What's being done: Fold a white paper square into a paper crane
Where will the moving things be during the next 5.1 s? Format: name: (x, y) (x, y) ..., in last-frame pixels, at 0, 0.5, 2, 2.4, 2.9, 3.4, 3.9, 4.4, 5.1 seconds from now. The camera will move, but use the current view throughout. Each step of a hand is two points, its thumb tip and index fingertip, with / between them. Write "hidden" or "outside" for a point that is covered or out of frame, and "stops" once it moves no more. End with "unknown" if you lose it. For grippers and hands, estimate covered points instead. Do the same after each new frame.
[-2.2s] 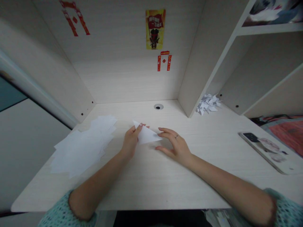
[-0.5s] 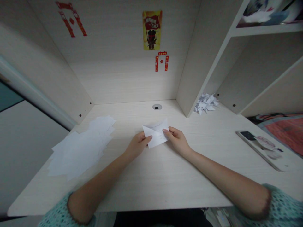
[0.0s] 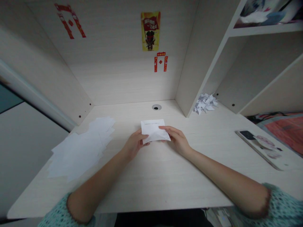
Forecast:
white paper square: (154, 131) (156, 132) (158, 141) (157, 142) (156, 138) (155, 137) (155, 137) (155, 139) (159, 143)
left hand: (150, 136)/(152, 129) (151, 137)/(154, 133) (155, 141)/(157, 134) (156, 140)/(156, 134) (152, 137)/(153, 131) (152, 136)/(149, 125) (157, 141)/(156, 144) (157, 142)/(157, 147) (158, 146)/(157, 151)
right hand: (167, 130)/(161, 130) (164, 132)/(165, 134) (162, 136)/(162, 129) (162, 136)/(162, 131) (157, 142)/(156, 142) (159, 138)/(159, 143) (159, 138)/(158, 141) (160, 137)/(160, 144) (169, 126)/(166, 128)

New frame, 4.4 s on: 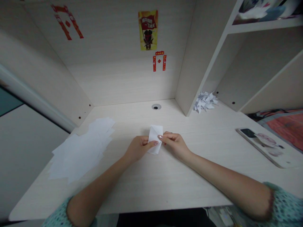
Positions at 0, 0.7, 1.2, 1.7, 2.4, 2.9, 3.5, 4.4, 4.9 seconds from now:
white paper square: (155, 139) (159, 143) (157, 140) (155, 142) (135, 130) (151, 139) (156, 139) (156, 139) (156, 133)
left hand: (157, 142)/(158, 147) (158, 146)/(157, 151) (159, 143)/(158, 144) (151, 135)/(150, 140) (131, 122)/(131, 126) (149, 133)/(148, 138) (153, 142)/(155, 139) (152, 141)/(153, 140) (149, 137)/(150, 137)
right hand: (160, 137)/(160, 144) (169, 126)/(166, 127) (161, 134)/(162, 141) (158, 139)/(156, 146) (152, 153)/(152, 158) (158, 140)/(157, 135) (161, 142)/(157, 140) (161, 140)/(158, 138) (165, 132)/(165, 131)

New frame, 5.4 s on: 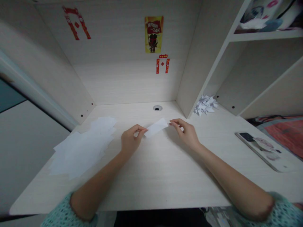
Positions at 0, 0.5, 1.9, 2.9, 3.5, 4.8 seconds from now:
white paper square: (156, 127) (161, 130) (153, 130) (156, 137) (157, 141) (157, 139)
left hand: (146, 130)/(145, 132) (151, 134)/(150, 132) (149, 131)/(151, 129) (156, 137)/(154, 128) (155, 137)/(156, 131) (154, 137)/(154, 131)
right hand: (173, 124)/(171, 122) (163, 133)/(163, 139) (165, 137)/(159, 130) (163, 136)/(165, 139) (163, 136)/(161, 128) (158, 140)/(156, 141)

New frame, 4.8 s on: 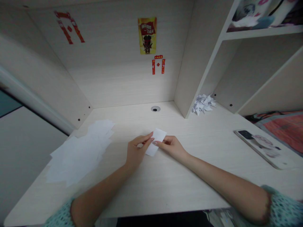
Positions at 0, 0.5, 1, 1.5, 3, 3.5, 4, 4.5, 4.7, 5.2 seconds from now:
white paper square: (155, 142) (154, 140) (155, 139) (155, 141) (151, 136) (152, 138) (149, 147) (143, 143) (143, 143) (139, 137)
left hand: (152, 139)/(152, 133) (150, 137)/(144, 126) (157, 144)/(156, 148) (157, 146)/(154, 151) (154, 141)/(154, 142) (156, 143)/(157, 141) (151, 137)/(151, 142) (143, 131)/(144, 133) (143, 131)/(144, 133) (136, 127)/(137, 127)
right hand: (156, 143)/(154, 143) (157, 141)/(156, 145) (158, 140)/(157, 144) (161, 134)/(164, 142) (157, 140)/(156, 142) (157, 138)/(158, 142) (154, 145)/(156, 151) (153, 147)/(155, 153) (154, 146)/(156, 152) (156, 143)/(156, 148)

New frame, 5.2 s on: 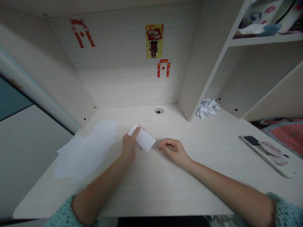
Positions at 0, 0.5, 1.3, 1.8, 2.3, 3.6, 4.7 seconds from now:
white paper square: (143, 138) (151, 140) (155, 140) (158, 135) (159, 135) (159, 133) (157, 131)
left hand: (140, 128)/(140, 128) (151, 134)/(153, 134) (156, 140)/(155, 136) (153, 137)/(154, 133) (142, 129)/(146, 126) (154, 136)/(145, 125) (154, 138)/(152, 131)
right hand: (160, 145)/(159, 149) (154, 157)/(153, 140) (162, 140)/(164, 142) (167, 134)/(166, 133) (171, 135)/(169, 135) (166, 137)/(166, 130) (162, 142)/(164, 134)

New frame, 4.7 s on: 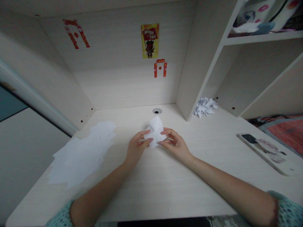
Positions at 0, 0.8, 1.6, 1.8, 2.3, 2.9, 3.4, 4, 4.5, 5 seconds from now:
white paper square: (155, 132) (154, 136) (153, 139) (153, 139) (153, 139) (154, 143) (153, 143) (153, 146) stops
left hand: (153, 139)/(150, 132) (155, 145)/(151, 144) (156, 144)/(154, 130) (156, 145)/(152, 129) (155, 144)/(153, 131) (154, 142)/(156, 135) (153, 142)/(155, 136) (151, 139)/(154, 137) (154, 142)/(155, 137) (152, 139)/(155, 139)
right hand: (161, 143)/(162, 135) (163, 142)/(161, 142) (163, 144)/(160, 144) (163, 143)/(160, 142) (163, 143)/(160, 142) (162, 144)/(159, 143) (162, 147)/(158, 144) (156, 154)/(159, 133) (158, 146)/(157, 140) (159, 145)/(158, 142)

